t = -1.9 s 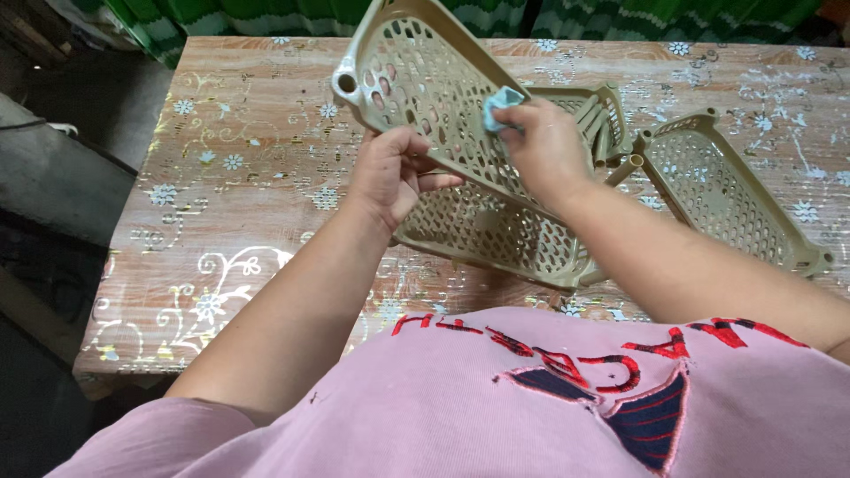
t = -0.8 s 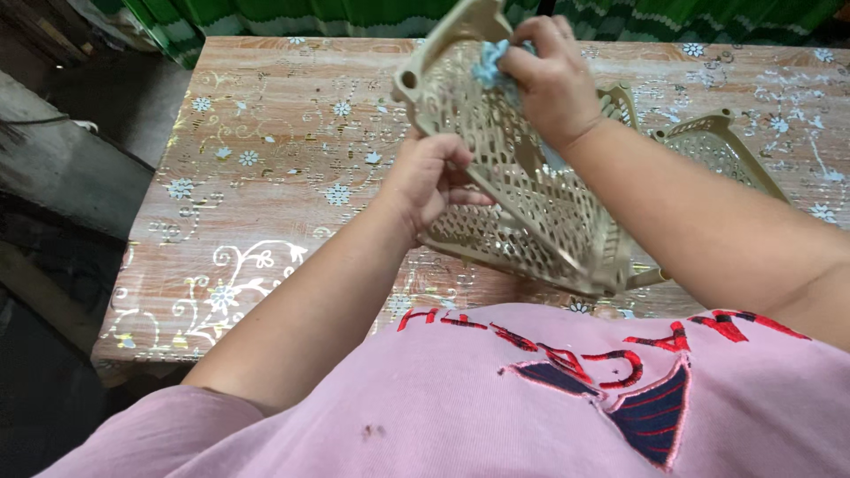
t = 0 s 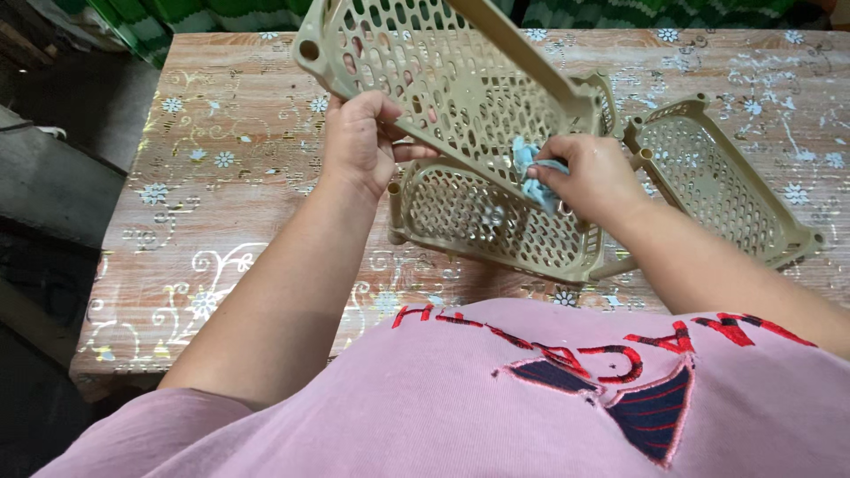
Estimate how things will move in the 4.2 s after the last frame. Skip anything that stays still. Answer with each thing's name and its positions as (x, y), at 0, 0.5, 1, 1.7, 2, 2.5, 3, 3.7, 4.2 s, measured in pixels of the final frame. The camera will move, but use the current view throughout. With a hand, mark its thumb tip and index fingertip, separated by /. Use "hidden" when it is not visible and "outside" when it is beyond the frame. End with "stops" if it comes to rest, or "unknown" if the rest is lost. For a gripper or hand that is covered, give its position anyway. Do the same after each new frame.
beige perforated plastic tray: (445, 86) (462, 106) (447, 76) (422, 101) (485, 141) (561, 146) (516, 166) (522, 157) (499, 159)
light blue cloth: (535, 175) (473, 150) (571, 165) (670, 179) (645, 188) stops
beige perforated tray with upright posts: (494, 219) (494, 219) (494, 219) (494, 219) (494, 219) (494, 219) (494, 219) (494, 219) (461, 218)
left hand: (391, 107)/(379, 79) (422, 130)/(419, 112) (396, 104)/(383, 76) (363, 103)/(337, 84) (423, 123)/(426, 124) (470, 138)/(463, 141) (365, 136)/(374, 120) (396, 61)/(418, 83) (352, 74)/(400, 103)
right hand: (530, 174)/(542, 164) (488, 136)/(488, 127) (809, 41)/(786, 21) (689, 166)/(694, 168) (648, 82)/(665, 54) (551, 67)/(565, 77) (505, 104)/(518, 104) (495, 109)/(506, 108) (475, 112)/(495, 113)

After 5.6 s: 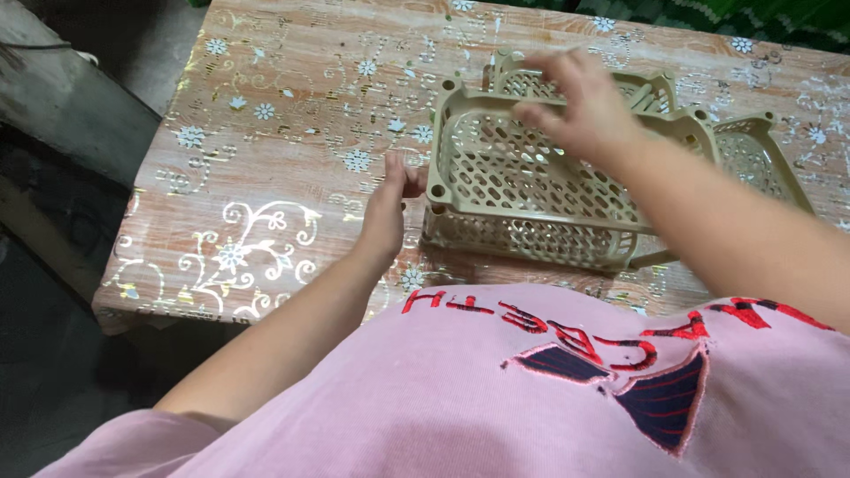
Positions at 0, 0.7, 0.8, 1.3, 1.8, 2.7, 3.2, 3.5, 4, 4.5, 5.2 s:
beige perforated plastic tray: (564, 166) (565, 160) (564, 160) (583, 165) (605, 172) (571, 167) (567, 166) (554, 169) (550, 171) (561, 192) (567, 193)
beige perforated tray with upright posts: (531, 236) (513, 237) (507, 233) (502, 239) (576, 247) (589, 264) (574, 256) (586, 260) (570, 252) (550, 262) (543, 267)
left hand: (387, 160)/(424, 188) (418, 157)/(445, 168) (424, 163)/(446, 172) (429, 174)/(447, 179) (588, 181)/(619, 152) (697, 254)/(754, 220) (690, 248)/(748, 210) (716, 240)/(717, 221) (722, 163)/(728, 112) (715, 122)/(712, 122) (705, 130)/(692, 137)
right hand: (512, 119)/(518, 69) (441, 195)/(439, 170) (444, 197)/(444, 176) (453, 208)/(444, 180) (710, 158)/(707, 151) (669, 269)/(684, 245) (656, 263)/(651, 248) (662, 264)/(655, 251) (700, 228)/(693, 197) (679, 153)/(656, 152) (686, 150)/(659, 156)

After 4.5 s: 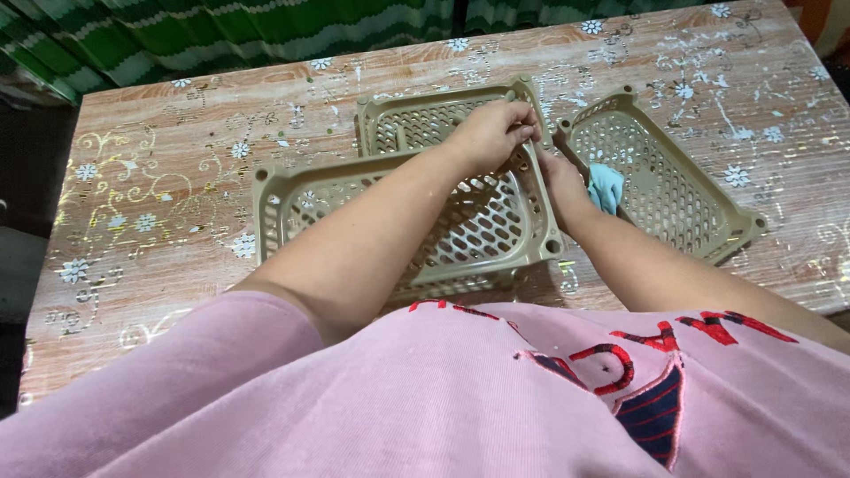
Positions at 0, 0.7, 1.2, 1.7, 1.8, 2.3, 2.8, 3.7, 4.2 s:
light blue cloth: (606, 187) (606, 187) (606, 187) (574, 192) (576, 197) (566, 85) (450, 161) (471, 150) (392, 188)
beige perforated tray with upright posts: (452, 284) (452, 289) (452, 288) (429, 276) stops
left hand: (535, 127)/(536, 127) (534, 135)/(530, 141) (532, 137)/(531, 141) (518, 130)/(506, 116) (493, 117)/(480, 104) (378, 157)/(369, 145) (303, 213)/(268, 155) (301, 235)/(263, 175) (305, 237)/(267, 178)
right hand: (527, 158)/(512, 160) (534, 152)/(518, 161) (532, 164)/(519, 166) (574, 203)/(578, 176) (585, 196)/(589, 182) (604, 33)/(597, 28) (469, 196)/(455, 168) (464, 173)/(449, 164) (394, 206)/(377, 190)

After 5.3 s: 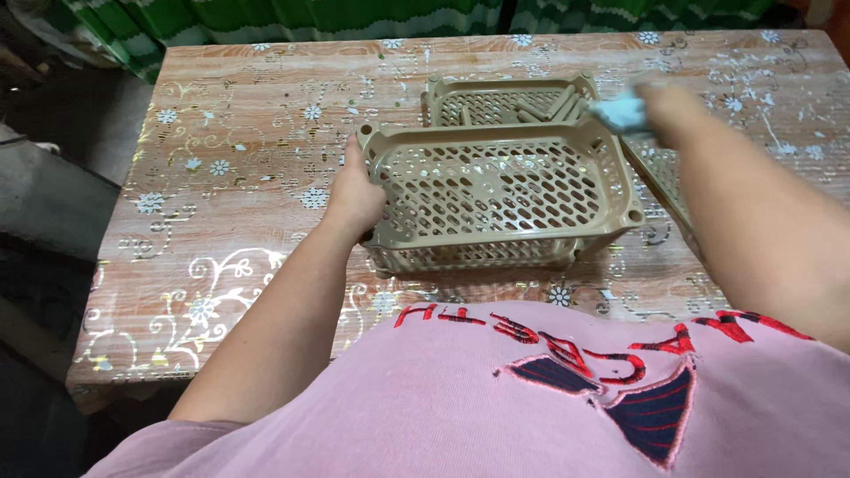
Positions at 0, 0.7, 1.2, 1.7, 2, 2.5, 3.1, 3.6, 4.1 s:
light blue cloth: (622, 113) (628, 223) (629, 221) (418, 192) (357, 226) (404, 150) (558, 173) (610, 161) (671, 186)
left hand: (370, 192)/(348, 132) (369, 188)/(344, 127) (371, 187)/(350, 127) (356, 146)/(377, 144) (355, 149)/(367, 135) (361, 153)/(359, 131) (361, 154)/(358, 134) (369, 118)/(354, 123) (366, 116)/(365, 122)
right hand: (629, 77)/(636, 106) (631, 213)/(625, 176) (645, 169)/(658, 183) (410, 171)/(407, 156) (376, 244)/(364, 228) (413, 158)/(383, 139) (572, 154)/(556, 139) (591, 106)/(588, 135) (637, 131)/(644, 163)

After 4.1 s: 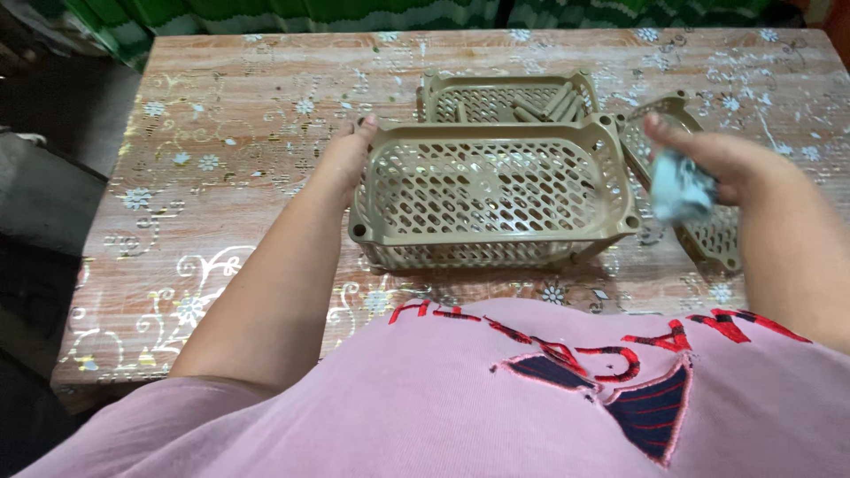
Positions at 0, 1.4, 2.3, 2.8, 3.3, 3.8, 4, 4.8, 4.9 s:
beige perforated plastic tray: (487, 183) (496, 185) (494, 178) (495, 187) (497, 194) (494, 187) (484, 186) (459, 176) (459, 174)
light blue cloth: (680, 187) (473, 169) (495, 156) (442, 155) (548, 186) (483, 225) (560, 193) (622, 222) (622, 222)
beige perforated tray with upright posts: (474, 254) (474, 254) (474, 254) (474, 254) (474, 254) (474, 254) (474, 254) (453, 247) (451, 244)
left hand: (372, 114)/(370, 121) (380, 149)/(353, 117) (379, 164)/(360, 124) (373, 171)/(359, 122) (374, 171)/(363, 125) (374, 168)/(360, 121) (366, 168)/(350, 122) (340, 145)/(321, 119) (338, 145)/(324, 121)
right hand: (647, 132)/(652, 164) (483, 187)/(476, 147) (517, 169)/(499, 157) (472, 163)/(451, 153) (569, 197)/(553, 189) (512, 233)/(496, 229) (573, 176)/(560, 167) (565, 92)/(572, 78) (540, 102)/(561, 77)

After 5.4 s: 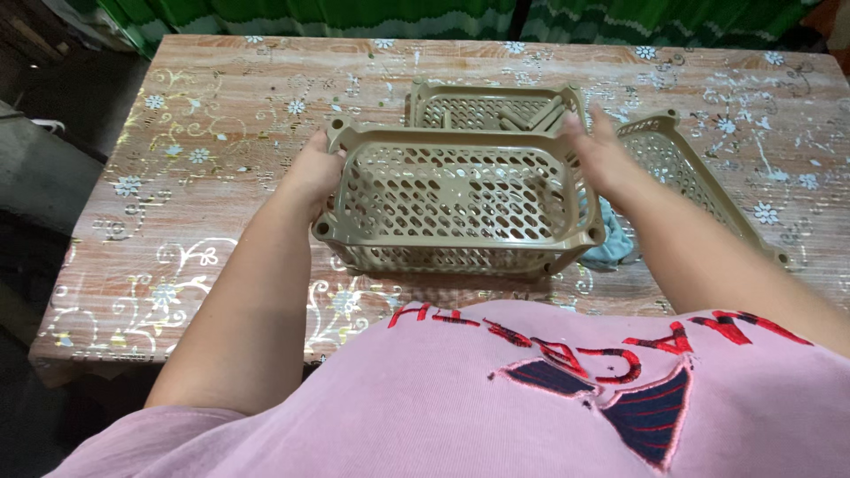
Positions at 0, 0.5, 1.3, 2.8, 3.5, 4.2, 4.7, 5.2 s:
beige perforated plastic tray: (456, 190) (459, 195) (473, 194) (484, 191) stops
beige perforated tray with upright posts: (446, 259) (451, 264) (477, 268) (505, 263) stops
left hand: (341, 152)/(344, 133) (346, 148)/(344, 137) (488, 250)/(481, 171) (552, 236)/(551, 180) (552, 235)/(548, 182) unknown
right hand: (564, 119)/(585, 107) (577, 177)/(599, 171) (570, 174)/(577, 172) (647, 98)/(642, 86) (623, 103)/(632, 88) (608, 85)/(646, 81) (641, 118)/(647, 119) (600, 205)/(614, 175)

